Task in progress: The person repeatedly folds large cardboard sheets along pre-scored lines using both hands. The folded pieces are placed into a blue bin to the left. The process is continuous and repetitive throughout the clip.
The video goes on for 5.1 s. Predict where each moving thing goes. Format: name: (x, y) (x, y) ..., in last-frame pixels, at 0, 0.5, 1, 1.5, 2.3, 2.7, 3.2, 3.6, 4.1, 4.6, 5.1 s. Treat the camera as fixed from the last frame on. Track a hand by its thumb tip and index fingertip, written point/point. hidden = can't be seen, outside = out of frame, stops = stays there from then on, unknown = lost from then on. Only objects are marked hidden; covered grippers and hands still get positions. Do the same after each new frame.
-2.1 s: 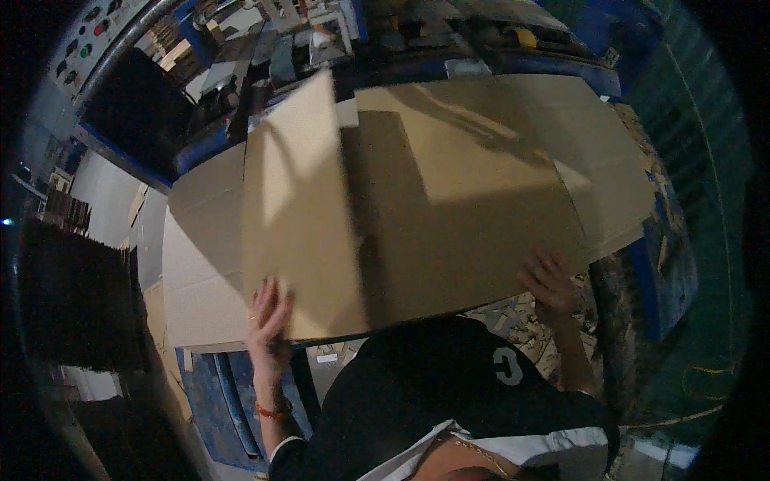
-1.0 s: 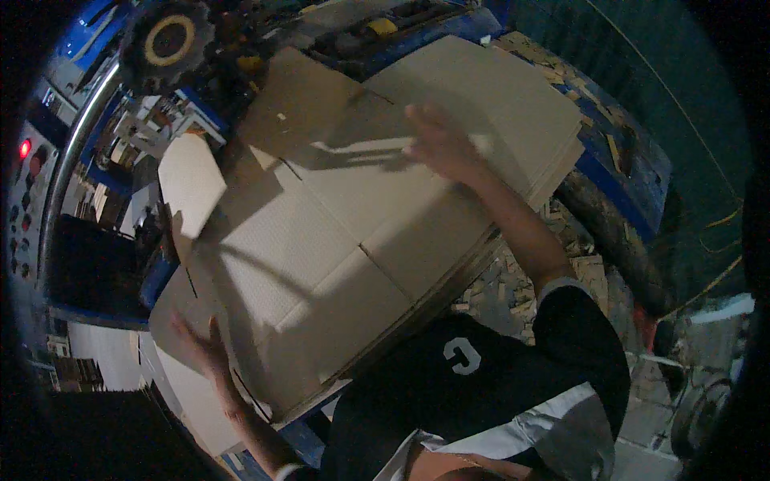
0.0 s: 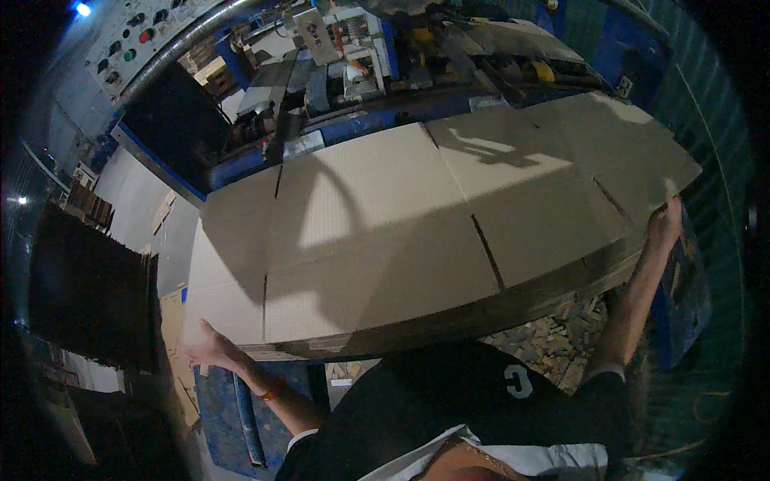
slotted cardboard sheet: (409, 216) (406, 239) (412, 205) (393, 133) hidden hidden hidden hidden hidden hidden hidden
slotted cardboard sheet: hidden hidden (605, 187) (605, 187) (395, 227) (408, 216) (403, 238) (408, 216) (391, 123) hidden hidden
slotted cardboard sheet: hidden hidden hidden hidden hidden hidden hidden (601, 186) (601, 186) (455, 212) (429, 217)
left hand: (200, 321)/(184, 331) (279, 332)/(267, 310) (326, 301)/(336, 271) (324, 177)/(310, 144) (238, 316)/(211, 334) (204, 323)/(182, 337) (277, 332)/(266, 309) (317, 321)/(329, 288) (312, 181)/(300, 147) (211, 328)/(202, 317) (189, 313)/(173, 320)
right hand: (668, 192)/(669, 183) (569, 297)/(566, 284) (528, 271)/(517, 244) (483, 166)/(483, 136) (616, 239)/(633, 230) (667, 176)/(665, 171) (563, 297)/(560, 284) (527, 291)/(516, 270) (480, 168)/(477, 136) (604, 244)/(625, 234) (659, 208)/(667, 202)

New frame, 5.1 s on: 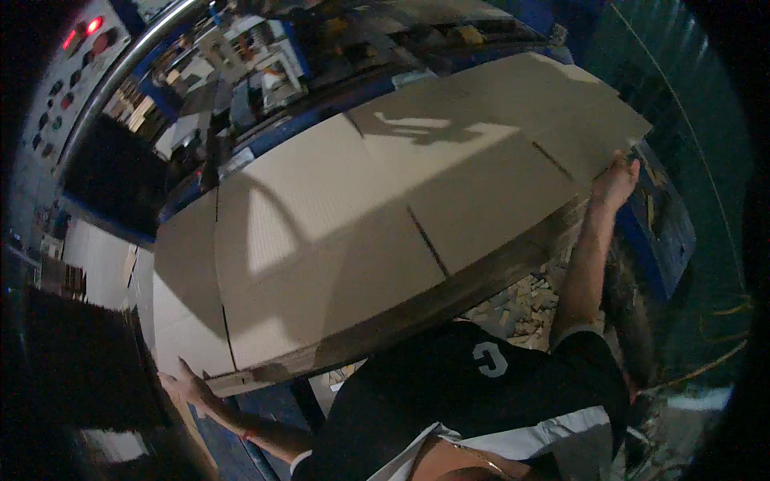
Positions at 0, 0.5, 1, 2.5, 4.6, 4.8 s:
slotted cardboard sheet: (367, 210) (344, 236) (351, 204) (337, 185) hidden hidden
slotted cardboard sheet: hidden hidden hidden (537, 127) (361, 237) (401, 220)
left hand: (174, 359)/(162, 369) (232, 364)/(217, 350) (281, 322)/(286, 291) (302, 295)/(278, 254) (230, 353)/(215, 360) (217, 348)/(201, 352)
right hand: (614, 147)/(623, 139) (548, 247)/(544, 233) (483, 242)/(467, 225) (491, 225)/(478, 183) (581, 208)/(595, 196) (576, 221)/(591, 209)

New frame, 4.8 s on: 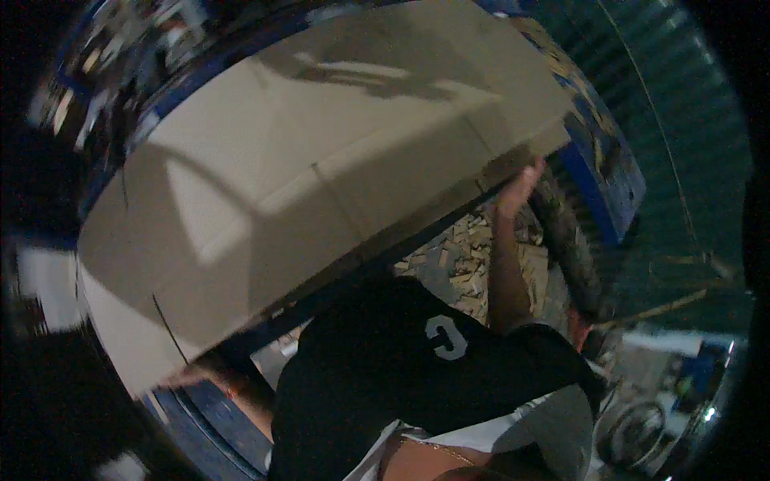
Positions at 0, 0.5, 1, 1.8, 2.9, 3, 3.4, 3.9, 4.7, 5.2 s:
slotted cardboard sheet: (307, 168) (323, 129) (285, 151) (262, 190) (210, 54) (210, 38) hidden hidden hidden hidden
slotted cardboard sheet: hidden hidden hidden (273, 157) (273, 157) (273, 157) (282, 146) (243, 152) (263, 191) (250, 162)
left hand: (154, 346)/(142, 355) (154, 346)/(140, 353) (141, 367)/(129, 377) (220, 331)/(211, 302) (153, 172)/(130, 141) (141, 197)/(109, 174) (117, 342)/(114, 359) (109, 403)/(101, 389) (209, 342)/(194, 319) (211, 322)/(208, 286)
right hand: (518, 159)/(535, 147) (526, 138)/(537, 131) (507, 104)/(536, 107) (447, 224)/(434, 215) (325, 75)/(328, 42) (358, 79)/(364, 41) (501, 113)/(535, 110) (537, 66)/(555, 57) (445, 220)/(424, 210) (407, 163)/(389, 141)

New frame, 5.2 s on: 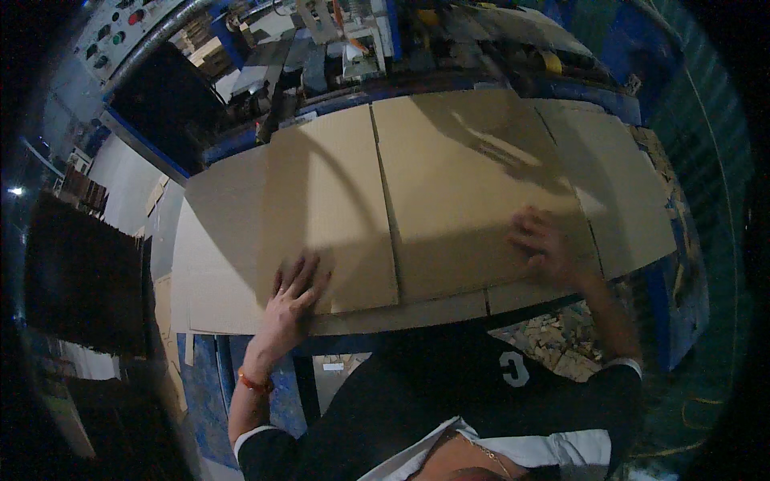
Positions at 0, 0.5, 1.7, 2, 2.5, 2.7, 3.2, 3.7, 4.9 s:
slotted cardboard sheet: (409, 198) (411, 199) (400, 93) (400, 93) hidden hidden hidden hidden hidden
slotted cardboard sheet: (620, 192) (620, 192) (620, 192) (459, 199) (425, 204) (414, 217) (418, 205) (398, 116) hidden
slotted cardboard sheet: hidden hidden hidden hidden hidden hidden (618, 189) (618, 189) (413, 217)
left hand: (312, 309)/(326, 280) (284, 217)/(271, 198) (291, 182)/(281, 148) (196, 299)/(199, 292) (185, 307)/(181, 299) (215, 315)/(206, 298) (324, 307)/(339, 280) (314, 167)/(316, 137) (189, 321)/(189, 313)
right hand: (528, 249)/(521, 225) (552, 156)/(557, 159) (526, 163)/(534, 131) (632, 241)/(651, 245) (676, 201)/(682, 189) (594, 267)/(596, 252) (524, 287)/(516, 256) (490, 162)/(489, 131) (702, 200)/(708, 188)

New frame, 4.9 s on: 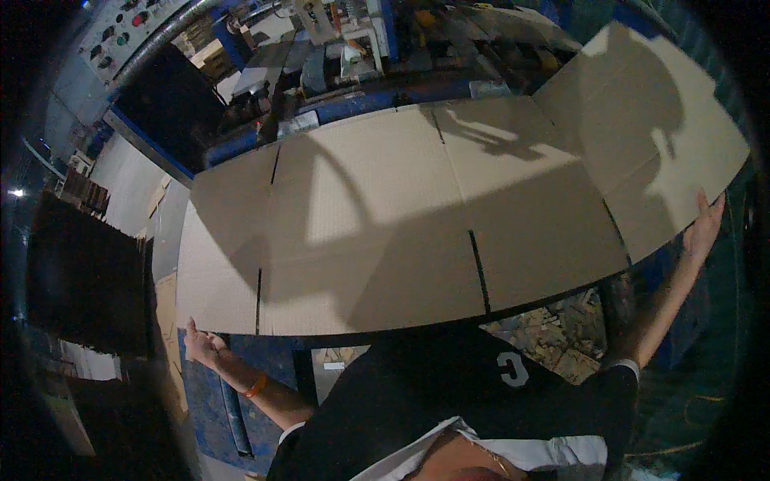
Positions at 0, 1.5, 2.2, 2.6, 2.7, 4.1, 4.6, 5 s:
slotted cardboard sheet: (409, 210) (389, 71) hidden hidden hidden hidden hidden hidden
slotted cardboard sheet: hidden (408, 202) (416, 201) (391, 223) (413, 219) (387, 60) hidden hidden
slotted cardboard sheet: hidden hidden hidden hidden (615, 178) (615, 178) (427, 197) (416, 191)
left hand: (191, 318)/(190, 310) (276, 182)/(244, 160) (183, 306)/(170, 300) (232, 317)/(227, 300) (279, 318)/(276, 296) (227, 219)/(201, 209) (165, 303)/(165, 293) (151, 296)/(156, 284)
right hand: (700, 192)/(705, 180) (500, 162)/(505, 129) (651, 199)/(662, 197) (571, 287)/(577, 268) (532, 305)/(522, 293) (567, 176)/(581, 153) (639, 222)/(646, 215) (669, 195)/(682, 192)

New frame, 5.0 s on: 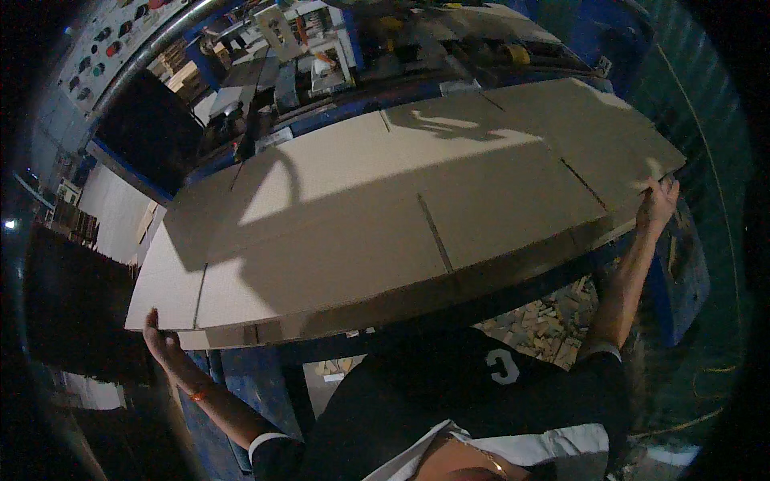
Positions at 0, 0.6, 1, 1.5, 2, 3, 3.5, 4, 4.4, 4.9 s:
slotted cardboard sheet: (391, 198) (382, 189) (383, 222) (387, 211) (365, 123) hidden hidden hidden hidden hidden
slotted cardboard sheet: hidden hidden hidden (587, 170) (587, 170) (393, 207) (392, 225) (383, 175) (364, 100) hidden
slotted cardboard sheet: hidden hidden hidden hidden hidden hidden (587, 160) (587, 160) (587, 160) (404, 215)
left hand: (145, 321)/(149, 309) (151, 317)/(154, 319) (191, 328)/(174, 319) (312, 319)/(326, 290) (294, 181)/(294, 152) (181, 332)/(173, 328) (294, 332)/(300, 307) (298, 277)/(305, 248) (278, 188)/(258, 155) (185, 328)/(186, 326)
right hand: (653, 176)/(666, 171) (648, 117)/(654, 116) (614, 237)/(623, 218) (504, 278)/(488, 262) (451, 167)/(441, 137) (660, 146)/(664, 133) (509, 290)/(499, 285) (497, 231)/(486, 189) (466, 153)/(462, 121) (620, 199)/(620, 194)

